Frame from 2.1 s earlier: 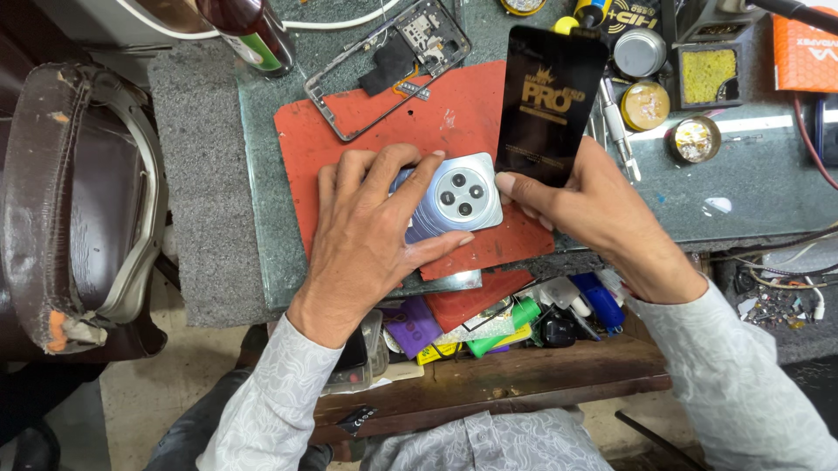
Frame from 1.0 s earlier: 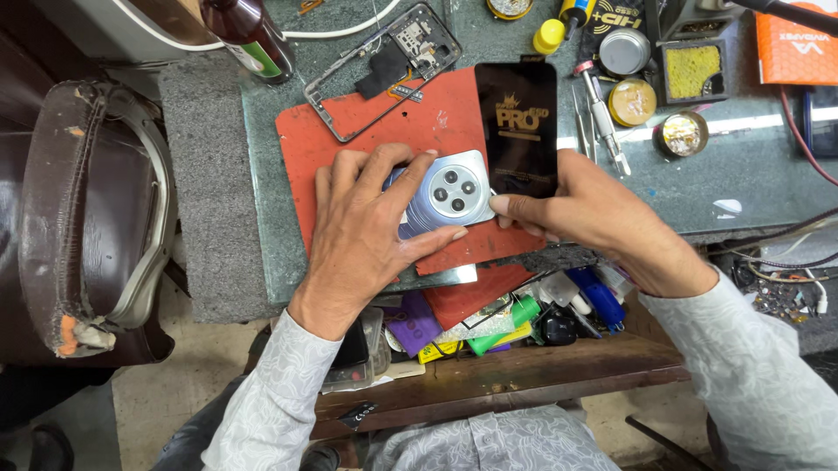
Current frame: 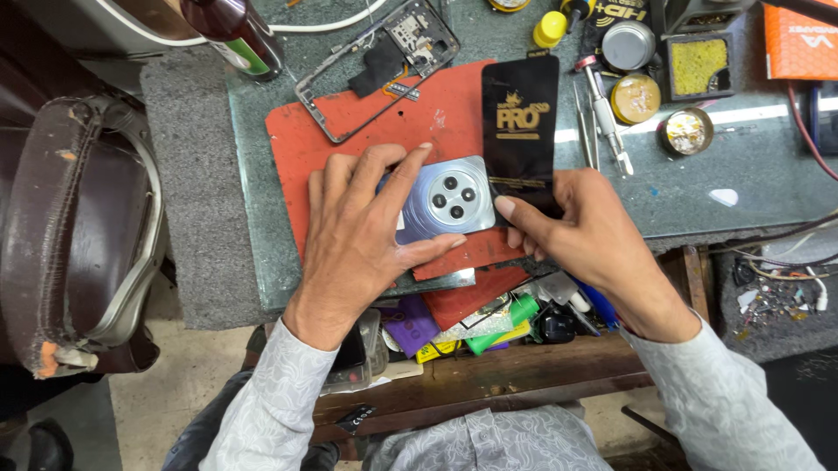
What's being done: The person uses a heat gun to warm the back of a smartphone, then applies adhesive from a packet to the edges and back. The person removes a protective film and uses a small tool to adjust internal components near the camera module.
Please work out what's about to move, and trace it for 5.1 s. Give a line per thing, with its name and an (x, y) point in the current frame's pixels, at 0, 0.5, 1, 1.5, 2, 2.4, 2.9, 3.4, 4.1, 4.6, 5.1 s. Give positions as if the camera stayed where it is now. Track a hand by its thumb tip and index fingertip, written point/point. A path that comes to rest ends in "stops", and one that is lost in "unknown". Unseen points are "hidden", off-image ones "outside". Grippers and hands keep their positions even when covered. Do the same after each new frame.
blue smartphone: (426, 204) (423, 201) (441, 195) (443, 211) (447, 212) stops
phone back cover: (426, 204) (423, 201) (441, 195) (443, 211) (447, 212) stops
black PRO screen protector card: (520, 128) (559, 147) (551, 59) (580, 88) (583, 106) (560, 132) (560, 135) (603, 152) (590, 86) (590, 89) (571, 126)
left hand: (456, 249)/(423, 150) (454, 245)/(421, 145) (476, 242)/(413, 144) (427, 313)/(445, 138) (440, 317)/(440, 141) (461, 319)/(436, 143) (483, 309)/(431, 142) (484, 305)/(432, 145) (490, 309)/(434, 146) (493, 309)/(435, 146) (488, 306)/(427, 151)
right hand: (501, 205)/(515, 233) (500, 214)/(495, 227) (502, 134)/(499, 143) (498, 147)/(502, 153) (502, 152)/(508, 161) (496, 175)/(508, 193) (494, 177)/(506, 193) (506, 193)/(512, 204) (503, 132)/(534, 100) (502, 135)/(535, 97) (492, 176)/(516, 155)

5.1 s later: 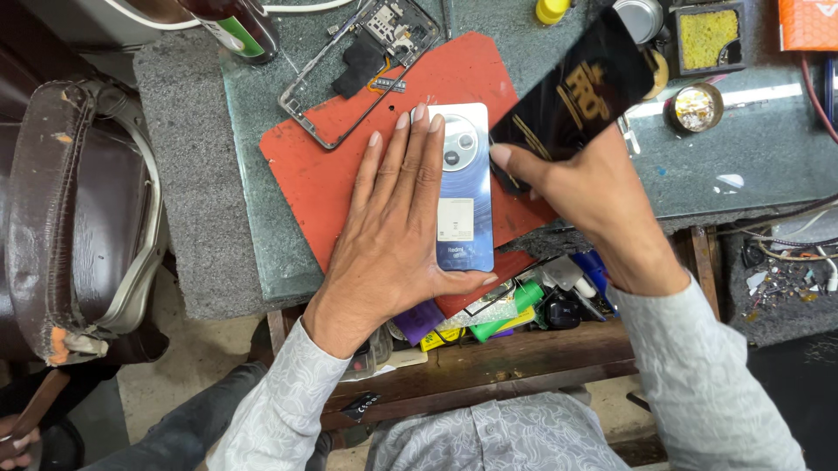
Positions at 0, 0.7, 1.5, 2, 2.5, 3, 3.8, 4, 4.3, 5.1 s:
black PRO screen protector card: (576, 98) (548, 91) (549, 132) (545, 160) (547, 186) (554, 184) (556, 129) (552, 134) (546, 135) (543, 102)
left hand: (493, 287)/(427, 127) (494, 289)/(427, 128) (498, 289)/(430, 127) (499, 289)/(432, 127) (502, 290)/(433, 130) (497, 288)/(439, 135) (510, 269)/(419, 149) (509, 268)/(424, 147) (500, 260)/(436, 159) (435, 230)/(455, 177)
right hand: (495, 154)/(519, 132) (494, 162)/(504, 151) (502, 182)/(505, 158) (500, 203)/(505, 180) (503, 227)/(505, 196) (501, 245)/(512, 239) (512, 191)/(509, 193) (511, 193)/(507, 193) (509, 195)/(509, 186) (506, 165)/(509, 146)

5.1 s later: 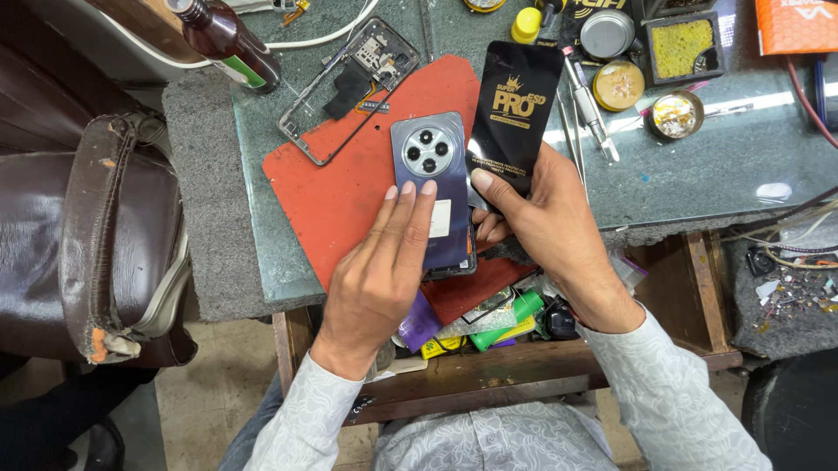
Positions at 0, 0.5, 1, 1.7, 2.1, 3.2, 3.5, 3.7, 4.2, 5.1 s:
blue smartphone: (436, 196) (438, 195) (435, 193) (404, 161) (366, 161) (363, 170) (367, 172) (365, 171) (382, 155) (514, 151)
phone back cover: (433, 191) (423, 181) (421, 182) (401, 164) (365, 166) (360, 181) (365, 184) (363, 184) (403, 210) (381, 217)
black PRO screen protector card: (512, 115) (516, 93) (481, 104) stops
left hand: (414, 236)/(426, 186) (417, 239)/(420, 194) (425, 248)/(428, 198) (433, 245)/(337, 137) (386, 171)/(333, 105) (368, 185)/(345, 134) (371, 188)/(346, 136) (363, 183)/(344, 135) (364, 207)/(347, 137) (364, 210)/(345, 154)
right hand: (480, 175)/(486, 157) (508, 139)/(565, 70) (460, 178)/(463, 139) (429, 168)/(444, 148) (413, 195)/(401, 159) (420, 205)/(398, 165) (429, 222)/(397, 168) (429, 221)/(399, 169) (430, 179)/(415, 141) (547, 129)/(542, 112)

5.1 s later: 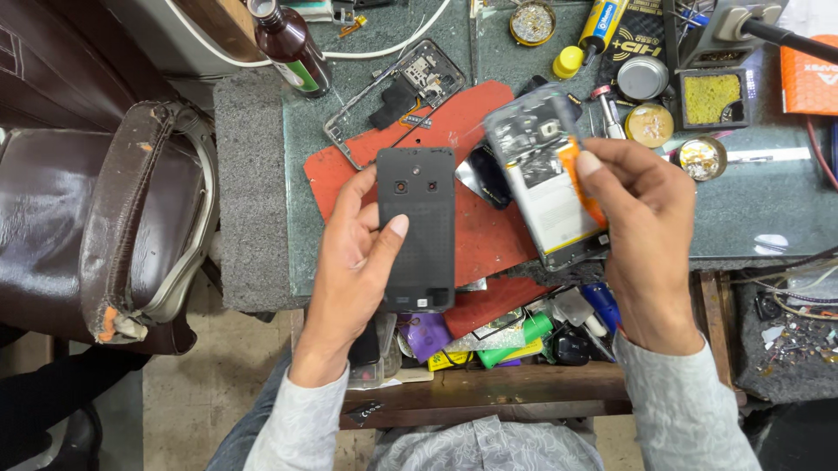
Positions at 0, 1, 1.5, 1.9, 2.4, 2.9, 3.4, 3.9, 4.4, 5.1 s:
blue smartphone: (550, 179) (535, 198) (491, 219) (479, 237) (497, 259) (476, 253) (446, 243) (412, 253) (411, 249) (408, 240)
phone back cover: (416, 228) (458, 93) (483, 10) stops
black PRO screen protector card: (487, 170) (487, 170) (487, 170) (487, 170) (487, 170) (487, 170) (487, 170) (511, 154) (510, 156) (603, 110)
right hand: (585, 162)/(580, 146) (586, 188)/(564, 169) (537, 218)/(531, 194) (521, 220)/(528, 215) (538, 235)/(556, 243) (651, 262)/(649, 258) (754, 441)/(741, 391) (550, 181)/(499, 131) (526, 154)/(508, 106) (601, 98)/(629, 74)

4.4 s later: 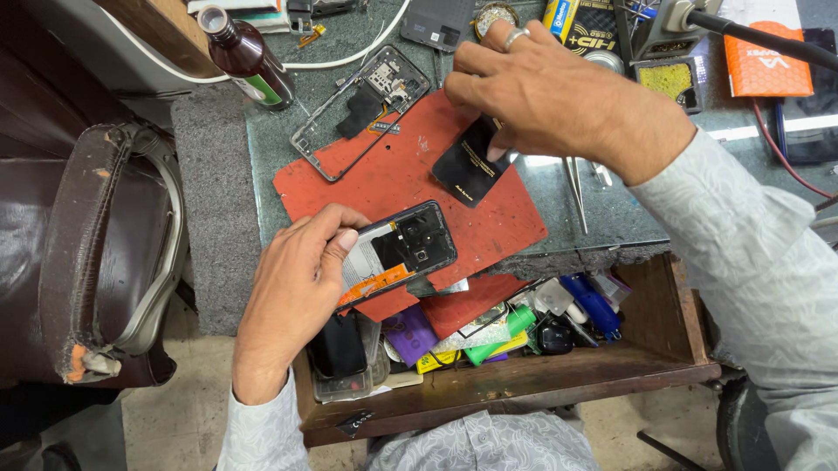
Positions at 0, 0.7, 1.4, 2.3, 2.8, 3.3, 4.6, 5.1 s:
blue smartphone: (389, 255) (385, 247) (424, 231) (427, 231) (422, 232) (433, 220) (396, 221) (396, 221)
black PRO screen protector card: (479, 154) (564, 104) (513, 103) stops
silver screwdriver with red cap: (601, 173) (601, 173) (601, 173) (583, 126) (638, 109) (661, 124) (688, 146) (756, 204)
left hand: (347, 230)/(357, 228) (339, 218)/(351, 218) (393, 214)/(386, 207) (365, 202)/(358, 201) (403, 268)/(363, 198) (448, 258)/(410, 166) (609, 152)/(612, 120) (582, 132)/(608, 120)
right hand: (495, 152)/(473, 105) (560, 93)/(585, 68) (490, 206)/(492, 183) (593, 148)/(602, 132) (631, 138)/(642, 121) (635, 131)/(645, 115) (673, 145)/(687, 133) (707, 193)/(720, 183)

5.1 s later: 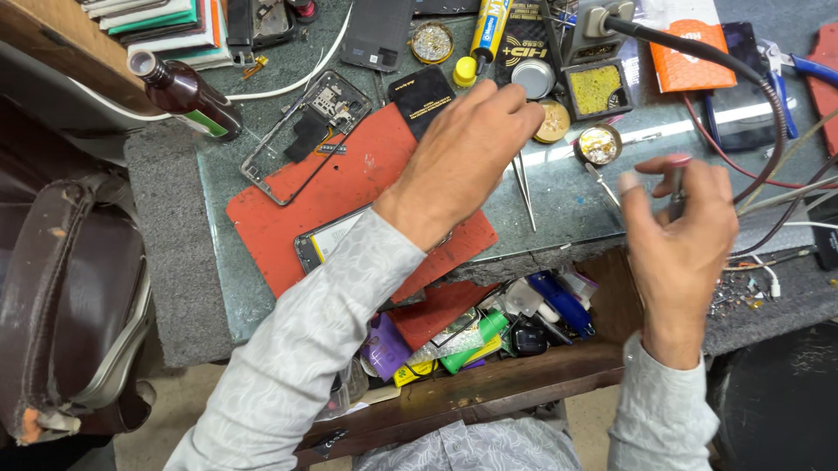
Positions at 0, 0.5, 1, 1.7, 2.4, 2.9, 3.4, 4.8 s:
blue smartphone: (338, 241) (338, 241) (338, 241) (379, 236) (353, 236) (353, 236) (353, 236) (312, 191)
silver screwdriver with red cap: (677, 194) (641, 201) (620, 204) (602, 206) (602, 207) (605, 199) (601, 199) (598, 206)
left hand: (510, 139)/(532, 125) (509, 179)/(518, 176) (443, 223)/(450, 174) (409, 269)/(360, 172) (535, 190)/(531, 184) unknown
right hand: (633, 187)/(644, 176) (622, 199)/(641, 204) (599, 197)/(604, 187) (583, 199)/(592, 199) (584, 195)/(596, 196) stops

